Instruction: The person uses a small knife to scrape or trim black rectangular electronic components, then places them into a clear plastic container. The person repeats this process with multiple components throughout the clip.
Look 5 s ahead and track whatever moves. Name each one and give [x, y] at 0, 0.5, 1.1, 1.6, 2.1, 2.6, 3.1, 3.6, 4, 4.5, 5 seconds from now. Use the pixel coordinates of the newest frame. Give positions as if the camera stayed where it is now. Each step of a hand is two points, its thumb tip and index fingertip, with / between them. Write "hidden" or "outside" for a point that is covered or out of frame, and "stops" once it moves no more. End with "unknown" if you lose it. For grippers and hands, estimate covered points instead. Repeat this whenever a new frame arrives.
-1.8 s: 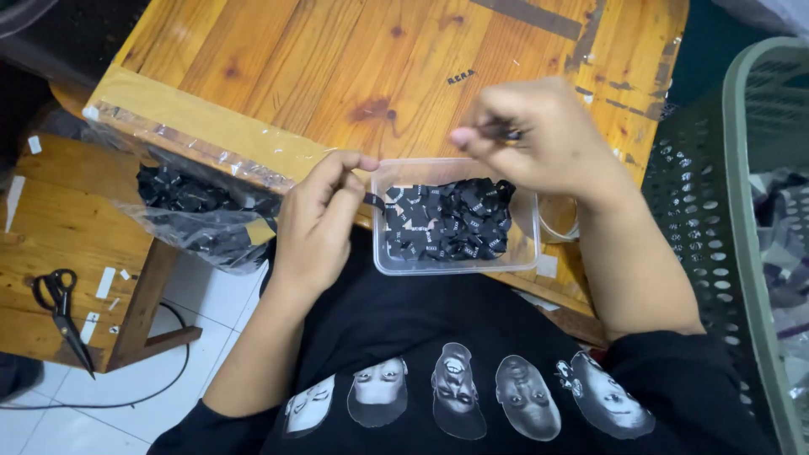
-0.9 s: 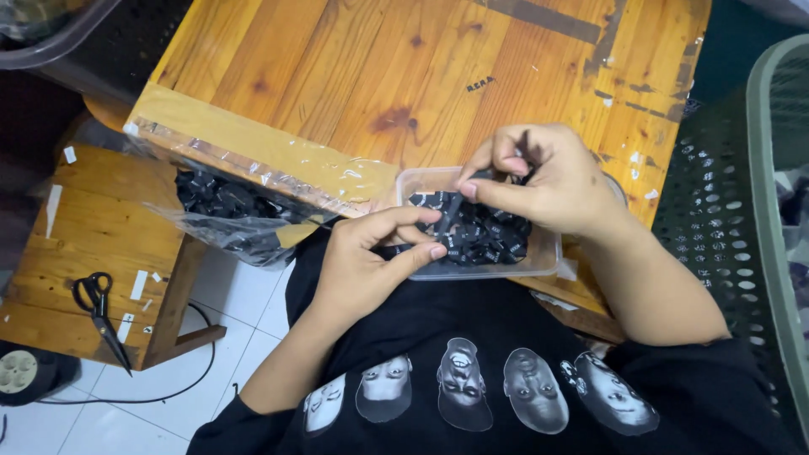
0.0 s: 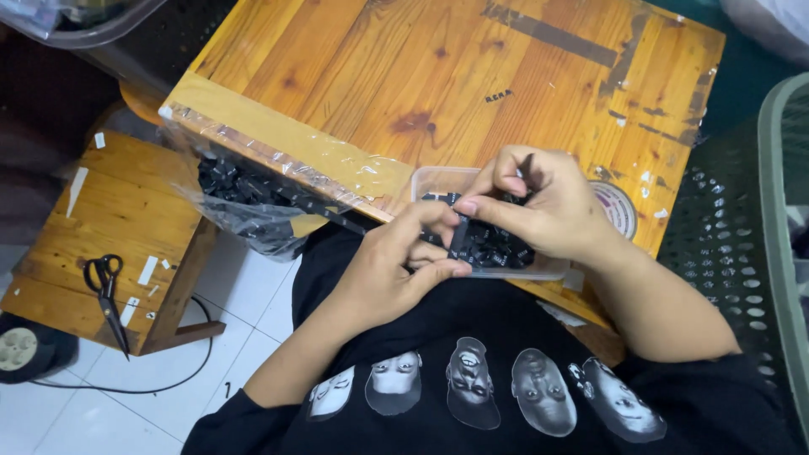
small metal thread snips: [525, 176] [521, 174] [469, 221] [458, 225] hidden hidden hidden hidden hidden [618, 93] [586, 117]
long black label ribbon: [460, 235] [461, 245] [433, 231] [440, 230] [442, 229] [444, 230] [449, 230] [447, 236] [443, 249] [439, 232] [442, 233]
left hand: [458, 265]/[455, 219] [468, 273]/[484, 227] [448, 264]/[443, 192] [451, 261]/[447, 191] [454, 262]/[447, 189] [454, 261]/[448, 192] [457, 258]/[451, 190] [459, 259]/[444, 180] [451, 274]/[425, 192] [451, 258]/[442, 192] [453, 256]/[450, 208]
right hand: [456, 210]/[518, 206] [459, 210]/[513, 202] [466, 192]/[494, 239] [459, 188]/[477, 242] [452, 187]/[481, 239] [458, 193]/[486, 242] [462, 190]/[497, 242] [470, 188]/[498, 239] [484, 172]/[494, 227] [580, 95]/[615, 111] [572, 151]/[597, 143]

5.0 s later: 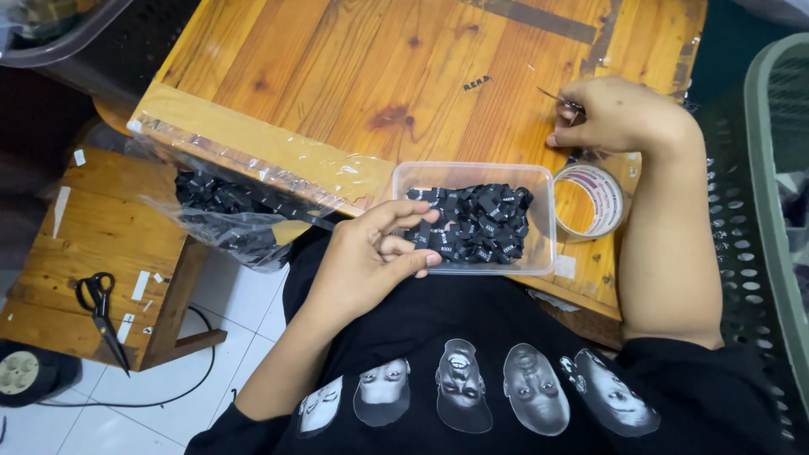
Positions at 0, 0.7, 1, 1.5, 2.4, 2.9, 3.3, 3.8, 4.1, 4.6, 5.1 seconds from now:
small metal thread snips: [565, 104] [565, 127] [589, 126] [579, 112] [562, 118] [489, 150] [473, 177] [435, 202] [415, 214] [420, 217] [421, 214]
clear plastic container of black labels: [474, 219] [452, 212] [451, 214] [460, 219] [450, 224] stops
roll of brown tape: [585, 202] [577, 211] [596, 222] [567, 224] stops
long black label ribbon: [423, 236] [393, 222] [391, 220] [398, 218] [408, 231] [414, 225] [415, 235] [285, 228] [292, 230] stops
small black label piece: [570, 162] [570, 162] [570, 162] [570, 162] [522, 161] [401, 209] [389, 225] [387, 235] [389, 226] stops
left hand: [436, 260]/[430, 210] [408, 244]/[392, 186] [404, 239]/[386, 185] [410, 239]/[396, 188] [418, 246]/[388, 258] [422, 249]/[411, 236] [430, 256]/[417, 234] [398, 227]/[401, 215] stops
right hand: [554, 140]/[578, 130] [551, 176]/[562, 153] [570, 198]/[590, 156] [588, 153]/[596, 145] [551, 152]/[578, 140] [438, 203]/[498, 177] [421, 214]/[475, 200] [444, 166]/[472, 221] [421, 183]/[457, 232] [418, 179]/[434, 234] [423, 175]/[433, 234]

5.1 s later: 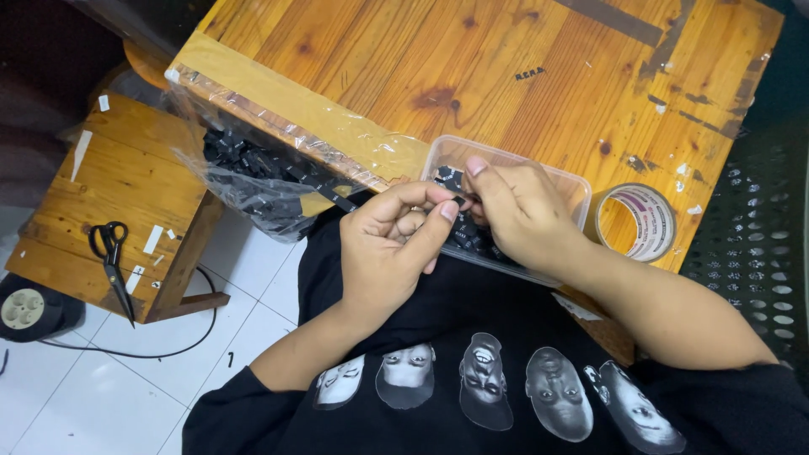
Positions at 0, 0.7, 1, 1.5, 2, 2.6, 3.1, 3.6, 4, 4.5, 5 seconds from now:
small metal thread snips: [468, 198] [466, 201] [465, 200] [464, 199] [464, 198] [486, 191] [532, 167] [517, 174] [494, 197] [470, 214] [471, 214]
long black label ribbon: [340, 201] [340, 200] [338, 201] [338, 200] [338, 200] [335, 199] [404, 231] [461, 237] [440, 216] [447, 216] [449, 217]
left hand: [446, 207]/[447, 200] [446, 207]/[448, 198] [446, 205]/[447, 196] [448, 203]/[448, 197] [448, 204]/[447, 195] [442, 197]/[443, 189] [459, 213]/[458, 189] [479, 251]/[487, 218] [458, 238]/[457, 189] [468, 240]/[465, 183] [465, 242]/[461, 184]
right hand: [476, 157]/[476, 221] [471, 166]/[462, 217] [472, 163]/[462, 219] [466, 168]/[461, 221] [466, 164]/[461, 218] [519, 139]/[456, 196] [477, 178]/[473, 172] [471, 191]/[466, 195] [501, 169]/[520, 219] [470, 186]/[499, 234] [477, 184]/[494, 222]

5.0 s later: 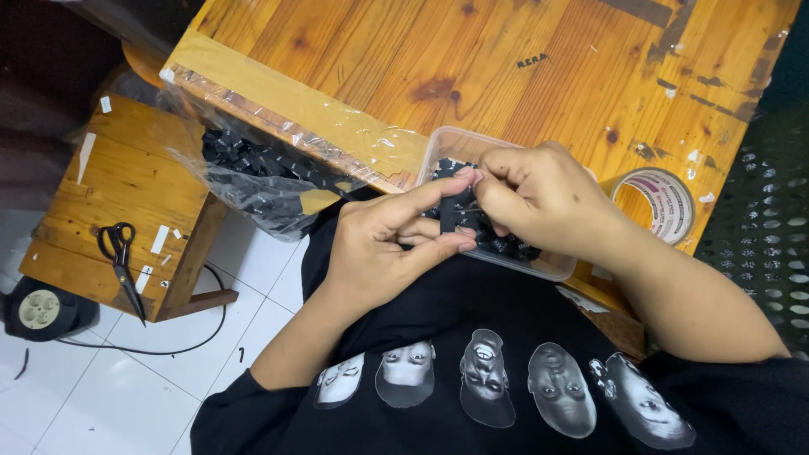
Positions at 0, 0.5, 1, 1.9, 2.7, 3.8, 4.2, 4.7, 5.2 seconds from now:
small metal thread snips: [470, 211] [464, 215] [466, 211] [466, 212] [468, 212] [466, 210] [467, 209] [477, 205] [488, 200]
long black label ribbon: [447, 215] [446, 213] [449, 213] [452, 213] [452, 213] [451, 213] [451, 213] [454, 221] [438, 233]
left hand: [464, 241]/[458, 181] [467, 240]/[458, 178] [467, 241]/[463, 179] [471, 240]/[466, 176] [469, 239]/[467, 181] [472, 241]/[467, 179] [471, 240]/[467, 179] [470, 240]/[466, 174] [464, 268]/[434, 160]
right hand: [476, 180]/[495, 219] [470, 171]/[495, 224] [472, 171]/[494, 220] [471, 171]/[500, 218] [475, 169]/[506, 214] [477, 172]/[513, 213] [475, 170]/[508, 213] [475, 170]/[514, 209] [498, 145]/[521, 192]

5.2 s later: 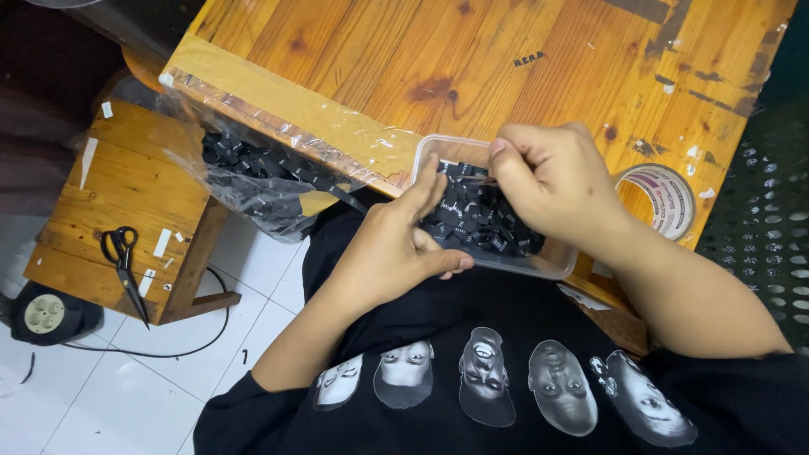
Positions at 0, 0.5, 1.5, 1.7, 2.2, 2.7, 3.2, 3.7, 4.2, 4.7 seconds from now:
small metal thread snips: [485, 198] [496, 192] [528, 172] [521, 176] [467, 206] [466, 207] [472, 200] [479, 193] [486, 185] [517, 174]
long black label ribbon: [436, 233] [445, 216] [462, 233] [443, 218] [445, 213] [448, 214] [448, 218] stops
left hand: [462, 267]/[431, 159] [462, 231]/[412, 127] [481, 265]/[476, 207] [467, 242]/[458, 183] [470, 238]/[460, 180] [468, 235]/[459, 181] [472, 236]/[461, 178] [474, 239]/[461, 176] [473, 247]/[454, 167] [468, 244]/[429, 146]
right hand: [494, 143]/[518, 190] [451, 238]/[445, 200] [475, 189]/[476, 193] [525, 144]/[513, 194] [478, 174]/[495, 226] [478, 176]/[487, 227] [479, 177]/[496, 225] [479, 176]/[498, 226] [504, 153]/[501, 211] [477, 182]/[476, 195]

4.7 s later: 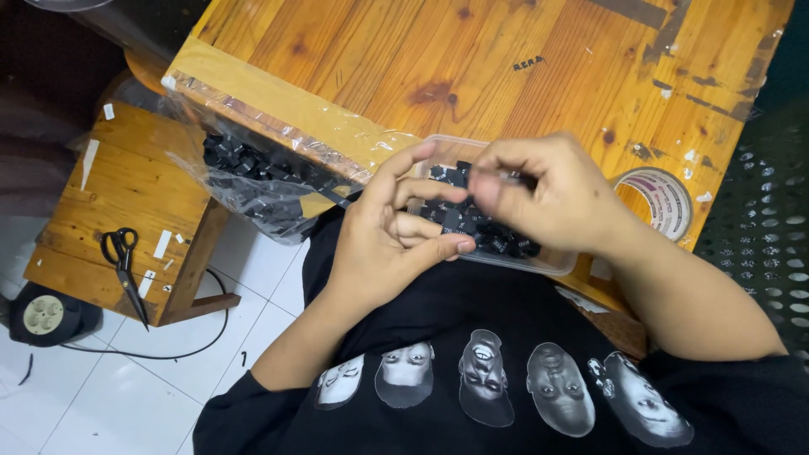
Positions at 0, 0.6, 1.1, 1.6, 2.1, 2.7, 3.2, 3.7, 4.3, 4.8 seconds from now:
small metal thread snips: [516, 177] [523, 171] [512, 170] [466, 213] [464, 215] [464, 216] [470, 207] [484, 202] [502, 196] [511, 185]
long black label ribbon: [451, 221] [459, 213] [452, 223] [443, 213] [447, 217] [449, 218] [452, 225] [452, 226] [452, 220] [461, 239]
left hand: [467, 245]/[428, 148] [470, 243]/[446, 177] [471, 247]/[468, 196] [464, 237]/[455, 182] [463, 238]/[457, 186] [466, 241]/[462, 189] [465, 244]/[458, 174] [470, 247]/[431, 144] [467, 235]/[412, 131] [479, 267]/[481, 225]
right hand: [476, 185]/[475, 197] [475, 189]/[481, 197] [475, 191]/[471, 181] [479, 186]/[505, 231] [478, 186]/[495, 225] [476, 184]/[494, 225] [475, 178]/[494, 222] [490, 160]/[489, 199] [459, 212]/[452, 214] [466, 194]/[464, 198]

